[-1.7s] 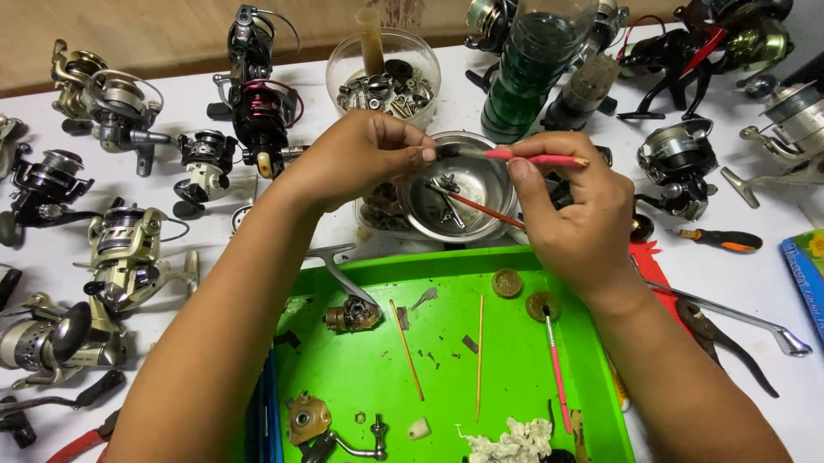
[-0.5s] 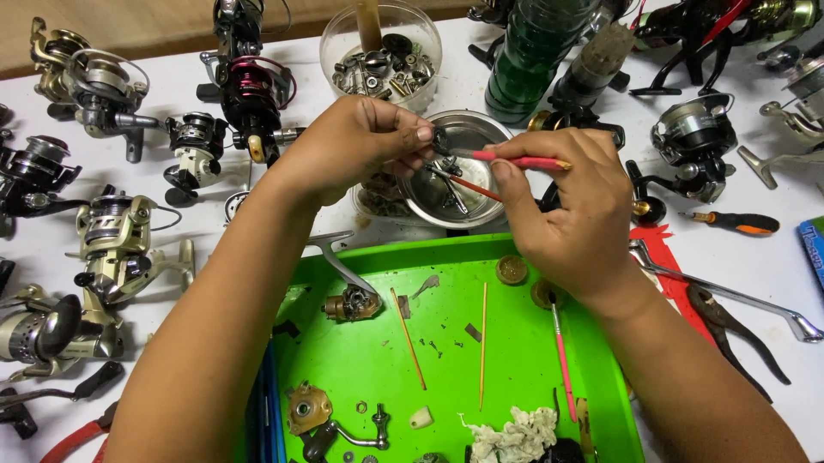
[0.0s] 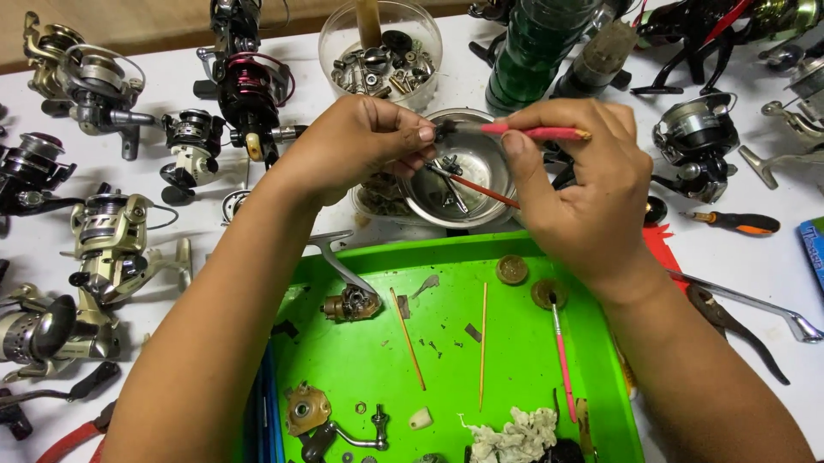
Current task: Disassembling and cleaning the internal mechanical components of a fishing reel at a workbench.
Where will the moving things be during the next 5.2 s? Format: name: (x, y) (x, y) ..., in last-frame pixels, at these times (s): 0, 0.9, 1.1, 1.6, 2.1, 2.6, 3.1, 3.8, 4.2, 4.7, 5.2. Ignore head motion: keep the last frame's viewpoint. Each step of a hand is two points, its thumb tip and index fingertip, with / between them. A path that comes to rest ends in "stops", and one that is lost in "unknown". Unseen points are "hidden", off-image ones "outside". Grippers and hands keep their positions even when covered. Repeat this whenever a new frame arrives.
pink-handled cleaning brush: (512, 130) (502, 143) (507, 140) (500, 144) (496, 135) (500, 126) (495, 130) (496, 144) (496, 153) (492, 144) (505, 138)
left hand: (432, 133)/(437, 142) (433, 134)/(438, 145) (431, 140)/(435, 149) (424, 144)/(428, 153) (424, 147)/(426, 152) (423, 146)/(421, 152) (422, 146)/(422, 154) (423, 143)/(431, 148) stops
right hand: (511, 133)/(510, 128) (502, 151)/(498, 141) (514, 144)/(509, 141) (509, 145)/(502, 144) (500, 138)/(495, 135) (505, 129)/(500, 121) (500, 131)/(494, 128) (494, 144)/(499, 142) (494, 152)/(494, 155) (489, 150)/(497, 139) (505, 134)/(509, 136)

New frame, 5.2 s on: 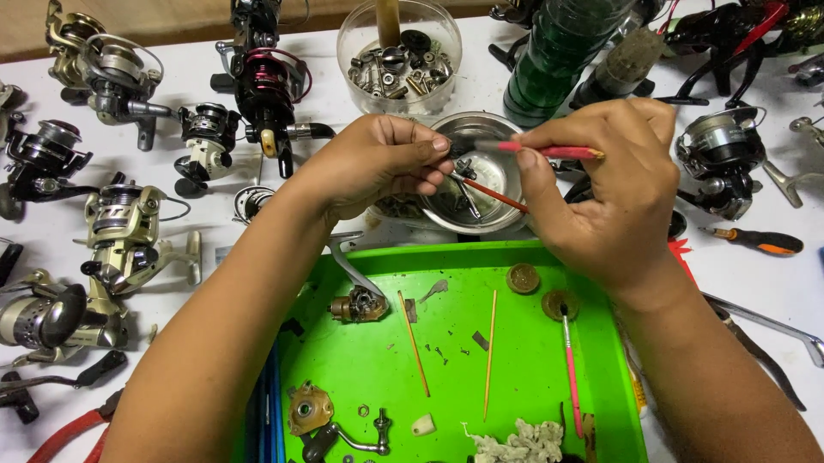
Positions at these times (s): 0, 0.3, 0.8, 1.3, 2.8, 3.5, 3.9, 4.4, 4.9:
right hand: (525, 143)/(529, 146) (522, 147)/(530, 145) (525, 149)/(534, 154) (537, 143)/(544, 138) (519, 153)/(529, 153) (531, 138)/(542, 139) (517, 153)/(529, 147) (535, 142)/(539, 145) (527, 150)/(527, 147)

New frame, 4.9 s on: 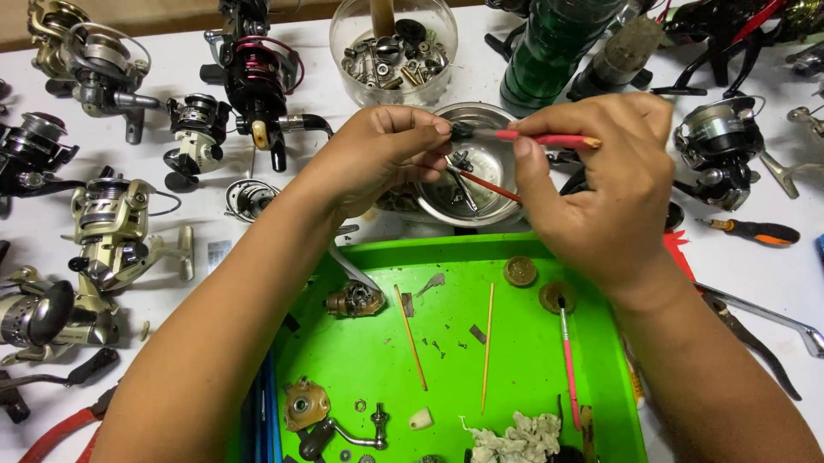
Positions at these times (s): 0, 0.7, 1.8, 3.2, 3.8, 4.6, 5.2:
pink-handled cleaning brush: (521, 136) (518, 142) (533, 134) (504, 156) (476, 175) (514, 142) (518, 133)
left hand: (444, 132)/(448, 138) (447, 126)/(450, 131) (445, 128)/(453, 125) (444, 129)/(443, 110) (440, 132)/(445, 102) (448, 144)/(455, 99) (451, 146)/(458, 100)
right hand: (525, 139)/(526, 136) (515, 138)/(520, 139) (533, 132)/(542, 132) (497, 160)/(499, 152) (475, 187)/(472, 175) (513, 147)/(514, 143) (517, 139)/(515, 140)

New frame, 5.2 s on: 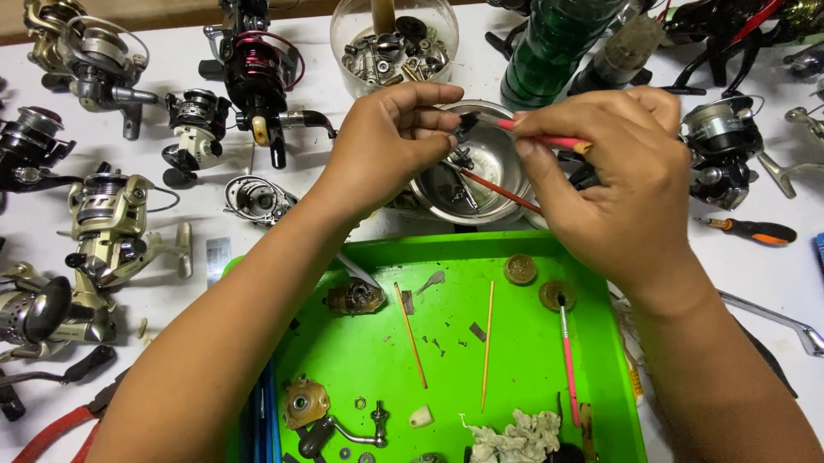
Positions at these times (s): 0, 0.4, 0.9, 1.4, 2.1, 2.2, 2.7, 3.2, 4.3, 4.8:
pink-handled cleaning brush: (521, 130) (523, 137) (517, 142) (525, 138) (527, 128) (521, 133) (519, 134) (513, 145) (512, 153) (521, 136)
left hand: (453, 144)/(460, 97) (454, 143)/(459, 94) (454, 145)/(459, 94) (451, 141)/(456, 90) (442, 150)/(449, 61) (444, 147)/(448, 62) (447, 140)/(446, 67) (449, 139)/(453, 79) stops
right hand: (521, 136)/(519, 137) (523, 140)/(520, 140) (515, 151)/(516, 145) (527, 142)/(523, 141) (529, 135)/(527, 130) (522, 143)/(523, 136) (522, 141)/(520, 137) (514, 151)/(515, 147) (511, 155)/(505, 156) (524, 140)/(524, 138)

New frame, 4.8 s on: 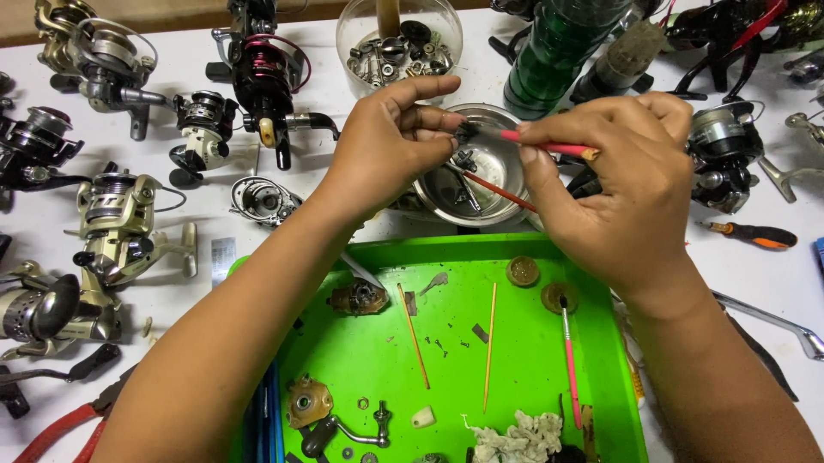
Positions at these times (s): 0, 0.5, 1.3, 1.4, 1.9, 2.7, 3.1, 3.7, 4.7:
pink-handled cleaning brush: (525, 139) (518, 144) (521, 135) (523, 149) (518, 135) (521, 154) (537, 151) (487, 185) (486, 184)
small round metal reel part: (460, 135) (459, 136) (461, 135) (460, 135) (459, 136) (461, 139) (451, 128) stops
left hand: (453, 143)/(457, 84) (451, 145)/(459, 85) (454, 143)/(458, 83) (456, 142)/(457, 84) (454, 145)/(461, 85) (455, 147)/(462, 87) (448, 137)/(453, 82) (437, 131)/(456, 93) (440, 134)/(458, 94)
right hand: (527, 143)/(527, 141) (517, 150)/(515, 142) (525, 139)/(524, 139) (526, 150)/(523, 147) (521, 142)/(519, 141) (523, 161)/(523, 154) (537, 153)/(538, 151) (476, 190)/(469, 180) (482, 190)/(473, 179)

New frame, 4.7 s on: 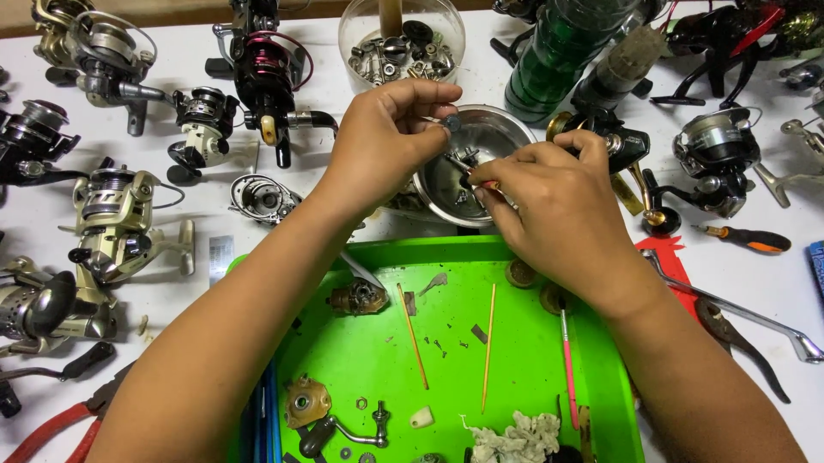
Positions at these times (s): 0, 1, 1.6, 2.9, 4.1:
pink-handled cleaning brush: (488, 185) (523, 147) (532, 153) (543, 150) (550, 141)
small round metal reel part: (452, 123) (462, 133) (469, 137) (470, 131) (468, 129)
left hand: (442, 134)/(460, 95) (454, 142)/(468, 100) (464, 148)/(473, 99) (462, 143)/(471, 94) (464, 134)/(477, 114)
right hand: (484, 191)/(475, 180) (518, 153)/(520, 146) (529, 158)/(527, 151) (540, 148)/(543, 149) (553, 139)/(551, 143)

